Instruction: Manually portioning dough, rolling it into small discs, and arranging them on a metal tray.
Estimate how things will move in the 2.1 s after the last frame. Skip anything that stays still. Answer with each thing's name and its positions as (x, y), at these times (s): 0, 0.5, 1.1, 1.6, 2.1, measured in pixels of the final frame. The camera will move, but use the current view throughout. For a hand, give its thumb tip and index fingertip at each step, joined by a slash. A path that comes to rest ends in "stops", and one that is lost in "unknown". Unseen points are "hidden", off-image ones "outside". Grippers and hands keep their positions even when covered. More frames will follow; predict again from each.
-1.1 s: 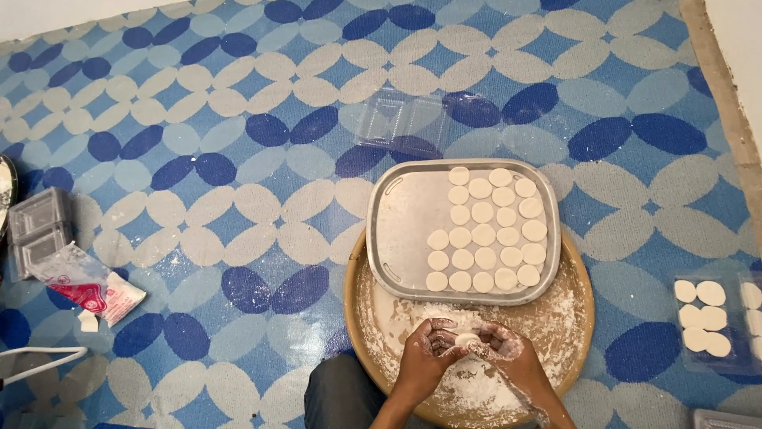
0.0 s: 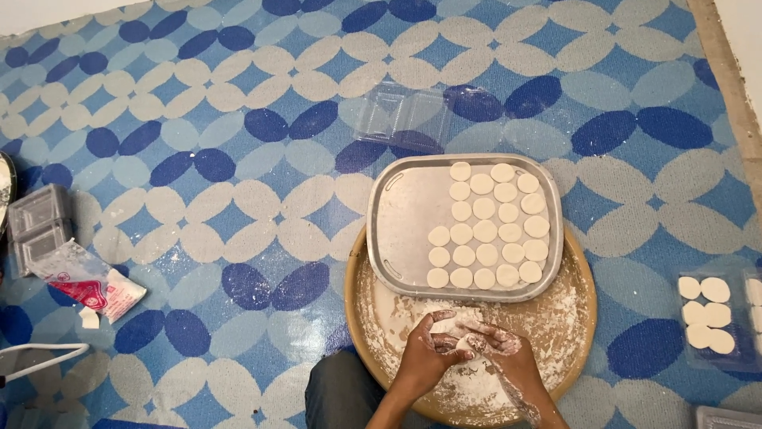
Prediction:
left hand: (468, 357)/(455, 318) (457, 339)/(458, 322) (462, 347)/(461, 345) (463, 347)/(464, 339) (459, 337)/(461, 334)

